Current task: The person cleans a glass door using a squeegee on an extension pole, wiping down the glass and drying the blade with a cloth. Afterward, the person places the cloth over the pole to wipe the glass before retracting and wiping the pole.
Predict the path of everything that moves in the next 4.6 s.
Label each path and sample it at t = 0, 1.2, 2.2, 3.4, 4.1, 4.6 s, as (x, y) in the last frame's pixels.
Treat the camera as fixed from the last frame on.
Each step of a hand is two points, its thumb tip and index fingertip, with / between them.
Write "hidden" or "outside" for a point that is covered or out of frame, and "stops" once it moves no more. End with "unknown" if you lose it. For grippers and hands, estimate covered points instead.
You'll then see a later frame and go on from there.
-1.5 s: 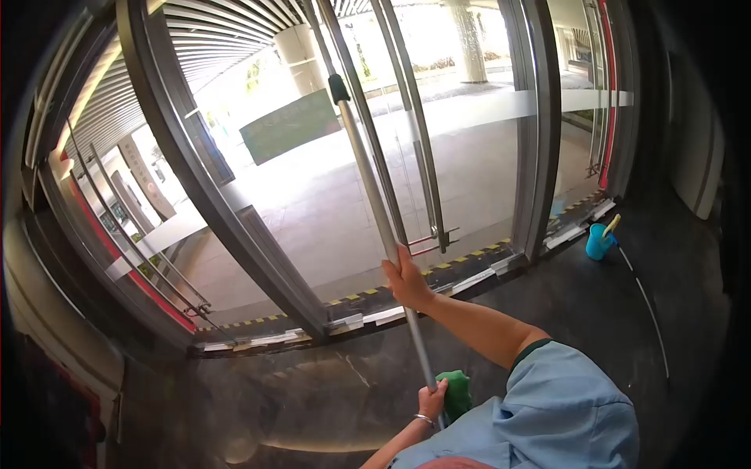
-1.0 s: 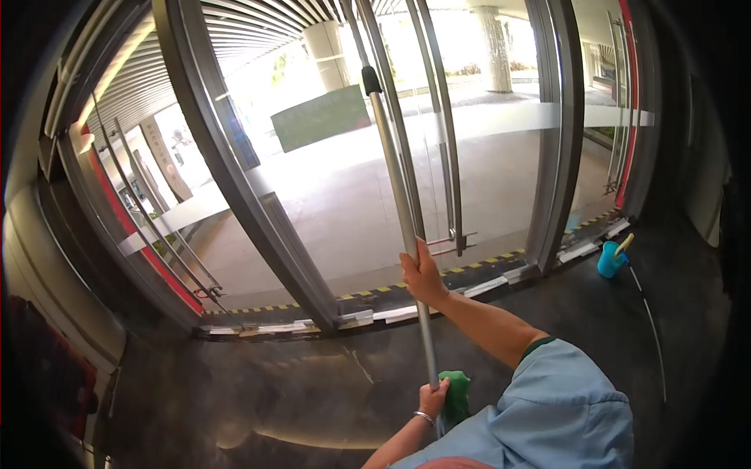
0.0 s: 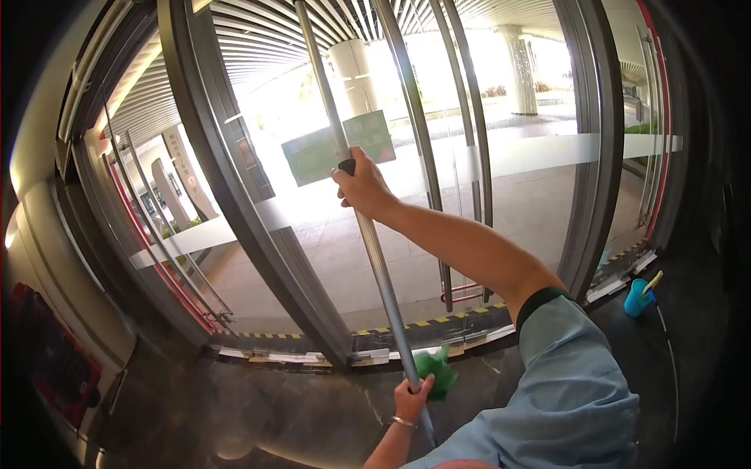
squeegee on extension pole: (346, 158) (372, 171) (401, 187) (441, 320) (464, 397) (449, 402)
green cloth: (435, 373) (440, 356) (445, 373) (473, 447) outside outside
left hand: (431, 376)/(426, 391) (431, 345)/(432, 357) (439, 364)/(438, 373) (470, 445)/(466, 452) outside outside
right hand: (333, 170)/(342, 163) (362, 178)/(372, 179) (391, 197)/(398, 200) (431, 333)/(436, 331) (452, 407)/(455, 407) (440, 412)/(443, 413)

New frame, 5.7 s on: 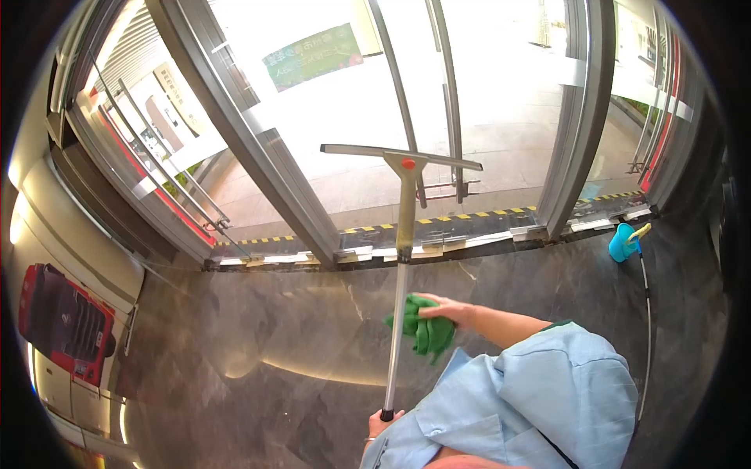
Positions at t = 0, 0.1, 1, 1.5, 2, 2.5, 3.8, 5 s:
squeegee on extension pole: (397, 328) (408, 339) (468, 252) (448, 244) (391, 225) (394, 192) (465, 181) (565, 153)
green cloth: (425, 326) (424, 306) (543, 180) (431, 181) (463, 212) (400, 10) (470, 185) (603, 230)
left hand: (401, 412)/(393, 417) (408, 408)/(401, 411) (483, 252)/(474, 257) (457, 244)/(453, 252) (404, 226)/(399, 232) (405, 196)/(402, 201) (443, 248)/(424, 225) (575, 235)/(571, 242)
right hand: (421, 313)/(412, 297) (429, 292)/(416, 276) (558, 177)/(543, 153) (432, 163)/(427, 165) (451, 198)/(458, 197) (397, 9)/outside (457, 170)/(457, 172) (590, 211)/(576, 202)

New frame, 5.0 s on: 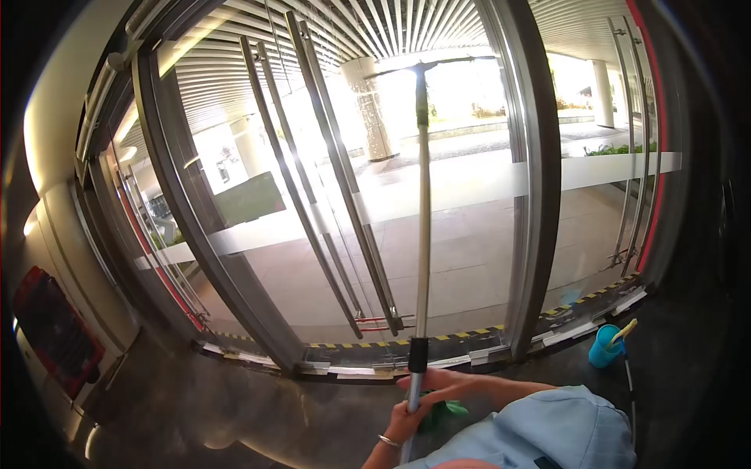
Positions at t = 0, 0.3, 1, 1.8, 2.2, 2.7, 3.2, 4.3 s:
squeegee on extension pole: (421, 317) (425, 222) (447, 61) (450, 66) (454, 97) (509, 51) (534, 97) (549, 112)
green cloth: (441, 410) (444, 375) (515, 281) (511, 300) (499, 369) (556, 312) (577, 274) (583, 375)
left hand: (430, 404)/(427, 409) (445, 398)/(436, 401) (499, 276)/(494, 295) (502, 284)/(499, 301) (495, 349)/(491, 365) (550, 293)/(545, 312) (570, 258)/(568, 274) (574, 356)/(574, 370)
right hand: (420, 391)/(407, 378) (427, 263)/(419, 268) (442, 74)/(445, 57) (447, 88)/(451, 76) (460, 136)/(464, 115) (501, 64)/(502, 48) (502, 53)/(499, 42) (526, 120)/(541, 111)

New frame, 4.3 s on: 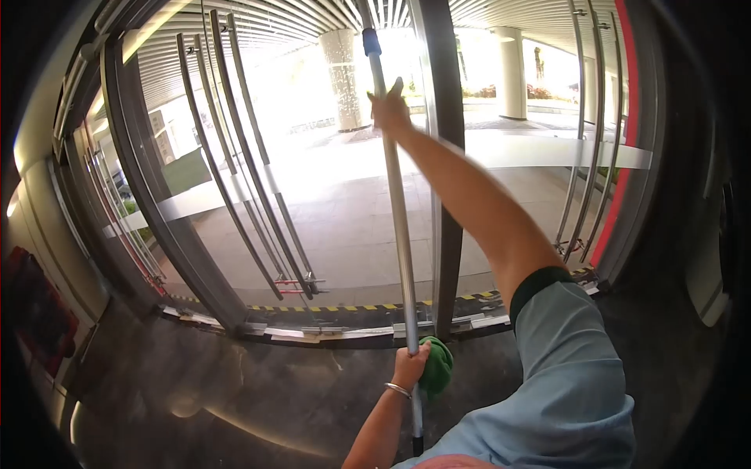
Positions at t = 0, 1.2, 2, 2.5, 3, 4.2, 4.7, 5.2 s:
squeegee on extension pole: (379, 82) (414, 363) (325, 334) (243, 259) (241, 279) (268, 314) (276, 340) (259, 349)
green cloth: (435, 366) outside outside (302, 349) (298, 383) (331, 286) (234, 276) (313, 290)
left hand: (426, 342)/(425, 358) outside outside (292, 361)/(293, 369) (270, 393)/(272, 394) (278, 323)/(274, 328) (284, 347)/(274, 356) (266, 352)/(258, 361)
right hand: (363, 94)/(398, 82) (403, 381)/(416, 364) (311, 389)/(322, 356) (249, 321)/(253, 282) (290, 377)/(279, 356) (337, 272)/(337, 263) (228, 256)/(240, 274) (302, 270)/(318, 281)

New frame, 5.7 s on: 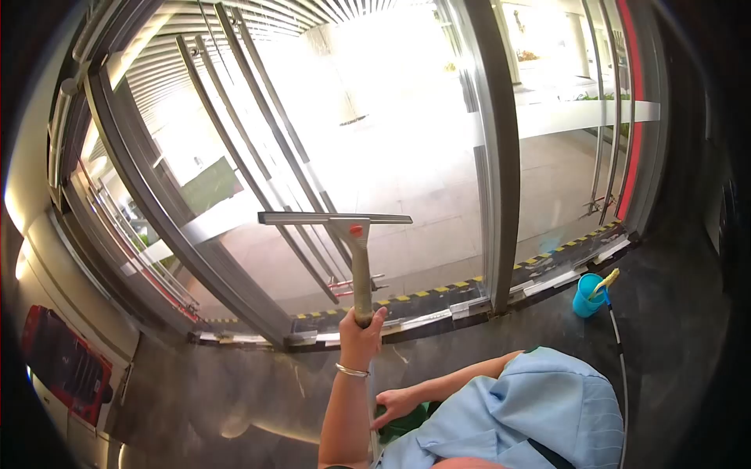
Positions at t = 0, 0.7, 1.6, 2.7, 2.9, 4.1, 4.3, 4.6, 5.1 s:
squeegee on extension pole: (363, 303) (348, 284) (415, 128) (441, 49) (445, 82) (334, 139) (322, 75) (297, 43) (309, 84)
green cloth: (408, 422) (367, 350) (503, 256) (530, 293) (532, 325) (463, 428) (458, 342) (415, 245) (390, 192)
left hand: (383, 314)/(373, 322) (404, 422)/(399, 422) (490, 255)/(481, 264) (518, 281)/(517, 291) (519, 312)/(516, 321) (451, 423)/(444, 431) (426, 328)/(421, 348) (383, 212)/(385, 234) (356, 154)/(362, 173)
right hand: (376, 427)/(364, 415) (344, 337)/(331, 311) (434, 160)/(428, 165) (440, 61)/(440, 51) (447, 98)/(447, 85) (363, 241)/(359, 197) (328, 143)/(334, 112) (289, 62)/(296, 44) (282, 33)/(286, 28)

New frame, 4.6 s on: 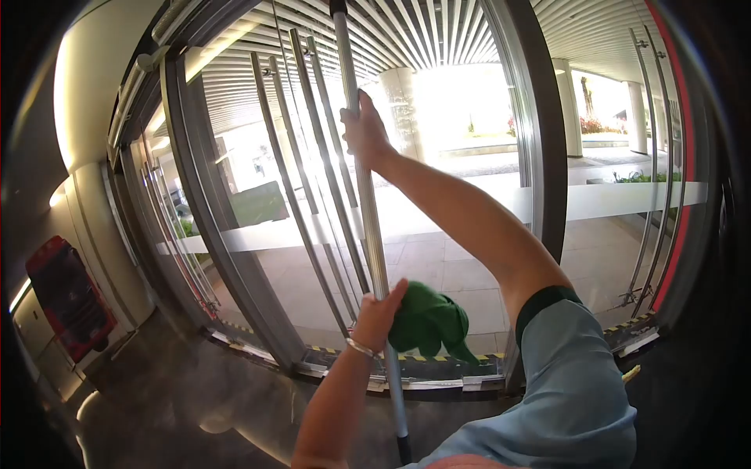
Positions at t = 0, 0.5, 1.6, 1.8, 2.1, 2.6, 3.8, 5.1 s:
squeegee on extension pole: (351, 94) (361, 135) (404, 368) (419, 463) outside outside outside outside
green cloth: (428, 321) (417, 263) outside outside outside outside (396, 448) (410, 437)
left hand: (404, 282)/(402, 303) (392, 218)/(395, 238) outside outside outside outside (361, 459)/(365, 443) (375, 467)/outside
right hand: (343, 111)/(354, 92) (345, 77)/(350, 72) (378, 407)/(400, 387) outside outside outside (384, 449)/(384, 443) (399, 429)/(405, 429)

